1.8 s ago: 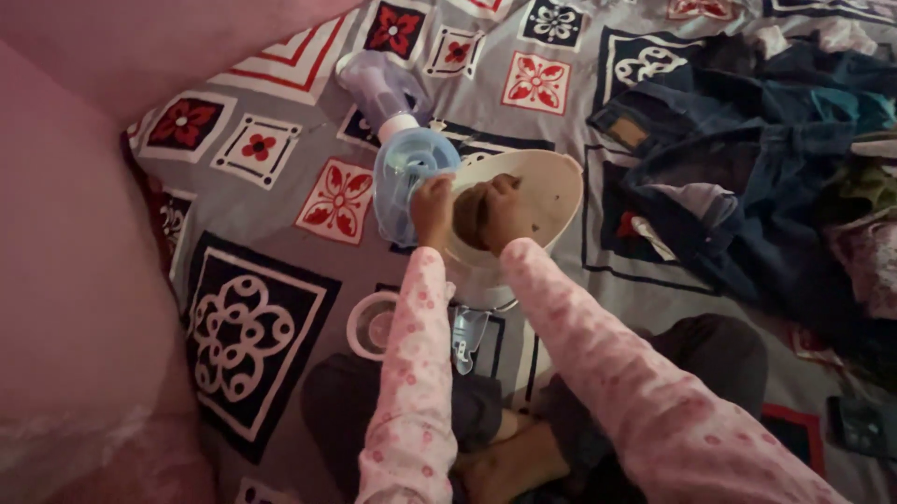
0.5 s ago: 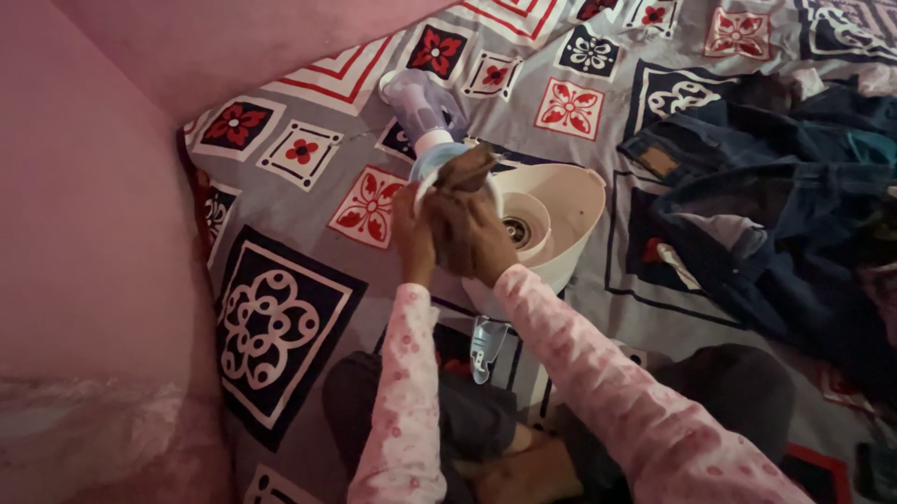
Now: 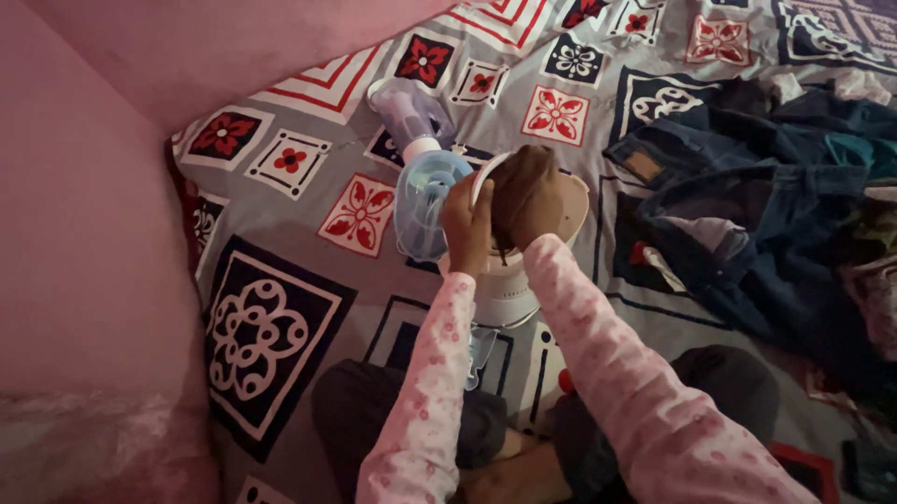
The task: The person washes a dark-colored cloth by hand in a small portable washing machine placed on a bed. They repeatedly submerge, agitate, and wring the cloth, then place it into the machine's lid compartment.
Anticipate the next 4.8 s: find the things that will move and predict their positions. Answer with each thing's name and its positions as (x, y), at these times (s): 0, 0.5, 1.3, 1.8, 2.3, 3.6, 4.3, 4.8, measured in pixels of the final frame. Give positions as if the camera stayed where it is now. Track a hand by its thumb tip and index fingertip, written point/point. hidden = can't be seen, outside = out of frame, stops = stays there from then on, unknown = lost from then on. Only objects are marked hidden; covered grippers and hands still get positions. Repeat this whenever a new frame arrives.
dark brown cloth: (519, 185) (567, 179) (544, 185) (572, 202) (591, 183) (538, 198) (533, 203) (532, 204)
pink-rimmed clear cup insert: (493, 189) (517, 216) (503, 208) (525, 214) (491, 200) (498, 217) (495, 229) (496, 232)
left hand: (485, 183)/(480, 175) (482, 202)/(488, 203) (489, 205)/(497, 201) (497, 196)/(490, 195) (451, 194)/(444, 183) (481, 215)/(473, 197) (476, 233)/(465, 213) (474, 235)/(465, 211)
right hand: (511, 165)/(526, 157) (569, 166)/(555, 160) (525, 176)/(534, 160) (533, 203)/(535, 188) (606, 165)/(615, 156) (534, 206)/(541, 188) (533, 222)/(533, 189) (527, 215)/(532, 190)

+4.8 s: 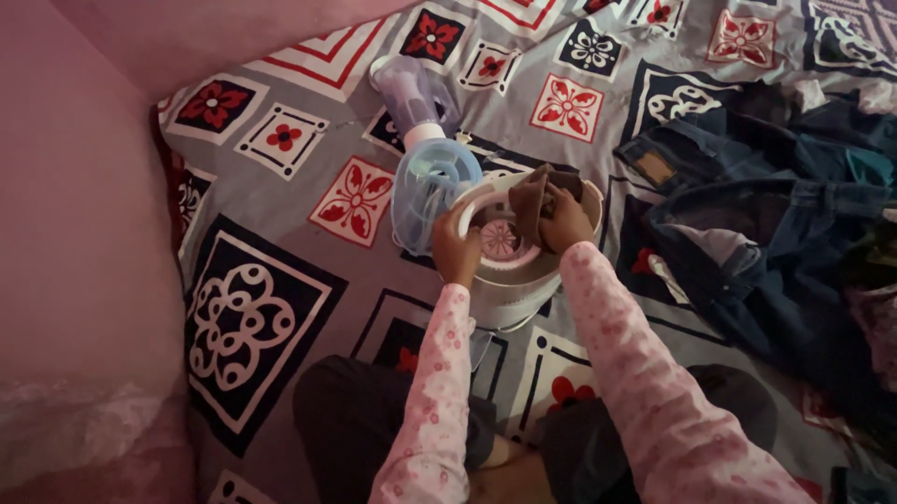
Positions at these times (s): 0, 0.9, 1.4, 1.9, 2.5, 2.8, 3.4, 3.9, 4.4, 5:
dark brown cloth: (537, 200) (569, 195) (609, 210) (693, 247) (558, 191) (573, 200) (655, 182) (550, 195) (752, 158) (637, 181)
translucent blue lid: (430, 193) (430, 193) (430, 193) (430, 193) (430, 193) (430, 193) (430, 193) (429, 194) (427, 200) (395, 149)
small clear plastic measuring cup: (478, 347) (478, 347) (466, 355) (388, 266) (445, 237) (477, 221) (550, 183) (554, 214) (558, 240) (558, 240)
left hand: (474, 228)/(465, 203) (467, 210)/(450, 194) (477, 308)/(465, 304) (377, 263)/(357, 257) (539, 168)/(524, 155) (541, 206)/(549, 173) (415, 185)/(400, 181) (423, 231)/(400, 204) (420, 229)/(411, 228) (401, 141)/(374, 146)
right hand: (531, 212)/(537, 185) (563, 192)/(567, 172) (614, 211)/(629, 203) (695, 226)/(713, 224) (536, 185)/(543, 158) (560, 198)/(571, 187) (682, 159)/(685, 159) (562, 192)/(568, 197) (660, 191)/(683, 178) (564, 189)/(580, 148)

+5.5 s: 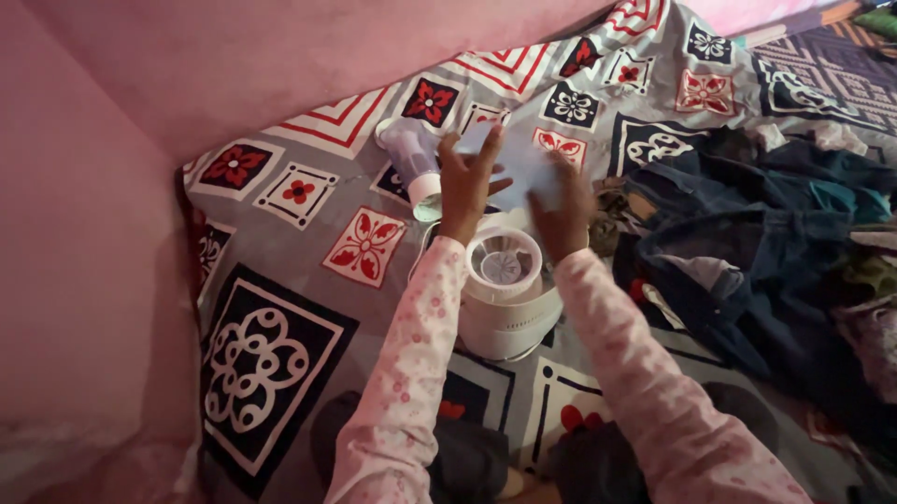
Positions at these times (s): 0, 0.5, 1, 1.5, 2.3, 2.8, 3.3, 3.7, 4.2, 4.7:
dark brown cloth: (608, 217) (608, 217) (608, 217) (608, 217) (608, 217) (608, 217) (608, 217) (608, 217) (608, 217) (598, 194)
translucent blue lid: (510, 165) (538, 224) (521, 245) (515, 243) (518, 245) (521, 234) (521, 240) (529, 239) (521, 234) (518, 234)
left hand: (493, 141)/(452, 134) (486, 208)/(482, 200) (471, 232)/(462, 214) (466, 228)/(453, 219) (466, 224)/(463, 210) (529, 238)/(521, 225) (495, 238)/(501, 231) (502, 239)/(501, 223) stops
right hand: (533, 188)/(557, 150) (592, 185)/(601, 168) (578, 216)/(584, 200) (574, 222)/(577, 195) (576, 221)/(576, 210) (562, 278)/(562, 260) (562, 248)/(568, 223) (575, 259)/(576, 247) (559, 275)/(577, 246) (579, 244)/(588, 240)

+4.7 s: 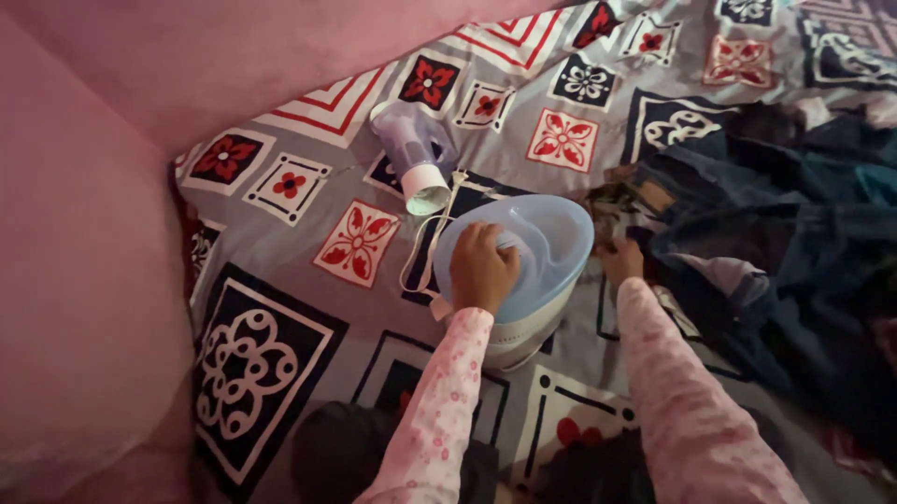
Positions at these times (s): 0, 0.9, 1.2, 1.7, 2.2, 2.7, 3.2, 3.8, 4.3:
dark brown cloth: (614, 207) (516, 210) (508, 205) (541, 226) (530, 225) (528, 209) (534, 242) (522, 217) (532, 201)
right hand: (597, 240)/(607, 235) (548, 217)/(553, 182) (550, 207)/(544, 183) (562, 234)/(573, 211) (553, 202)/(566, 185) (553, 185)/(557, 187) (550, 236)/(567, 231) (544, 191)/(562, 190) (553, 179)/(557, 184)

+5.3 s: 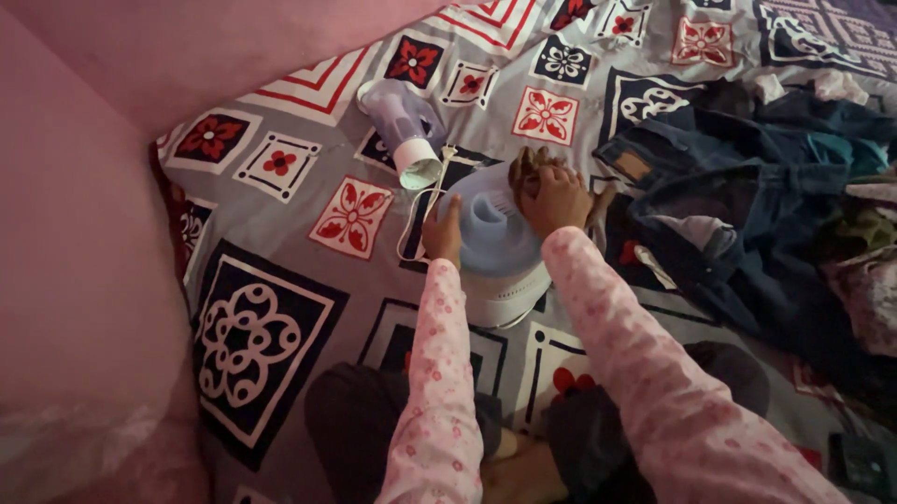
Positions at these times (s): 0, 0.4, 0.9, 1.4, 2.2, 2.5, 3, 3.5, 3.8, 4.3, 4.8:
dark brown cloth: (533, 174) (538, 179) (528, 215) (524, 186) (510, 178) (524, 194) (528, 208) (501, 243) (521, 238) (427, 207) (512, 168)
translucent blue lid: (498, 218) (500, 219) (509, 215) (499, 232) (493, 230) (496, 229) (504, 220) (515, 214) (517, 212) (527, 209) (497, 233)
white appliance base: (502, 290) (502, 290) (502, 290) (502, 290) (502, 290) (502, 290) (502, 290) (502, 290) (502, 290) (481, 284) (471, 271)
left hand: (458, 196)/(444, 198) (457, 196)/(447, 199) (461, 196)/(445, 199) (462, 209)/(451, 209) (453, 210)/(442, 213) (456, 206)/(448, 209) (460, 202)/(448, 204) (457, 206)/(449, 209) (448, 211)/(443, 210) (453, 221)/(445, 212) (435, 230)/(440, 219)
right hand: (526, 186)/(540, 169) (529, 194)/(547, 180) (512, 230)/(527, 209) (517, 178)/(528, 169) (499, 165)/(506, 170) (520, 187)/(516, 173) (518, 210)/(523, 198) (481, 255)/(482, 232) (445, 242)/(439, 223) (420, 204)/(425, 194) (505, 165)/(511, 162)

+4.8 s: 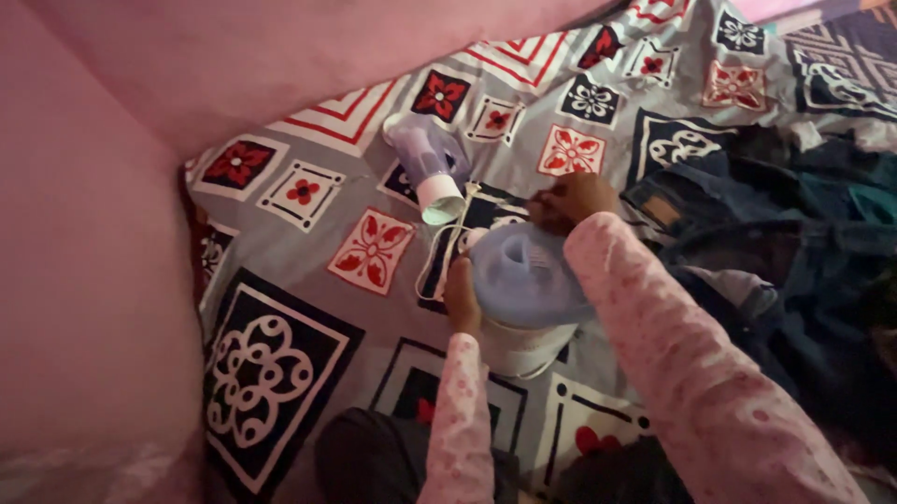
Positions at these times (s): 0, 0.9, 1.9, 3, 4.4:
dark brown cloth: (549, 210) (615, 229) (593, 212) (607, 222) (606, 240)
translucent blue lid: (530, 274) (545, 265) (533, 261) stops
white appliance base: (524, 340) (528, 343) (536, 345) (541, 337) (543, 335)
left hand: (467, 267)/(471, 256) (461, 258)/(470, 253) (474, 261)/(468, 252) (472, 262)/(456, 250) (491, 253)/(457, 247)
right hand: (543, 207)/(548, 204) (608, 241)/(610, 235) (593, 219)/(588, 214) (602, 231)/(605, 225) (597, 221)/(602, 218)

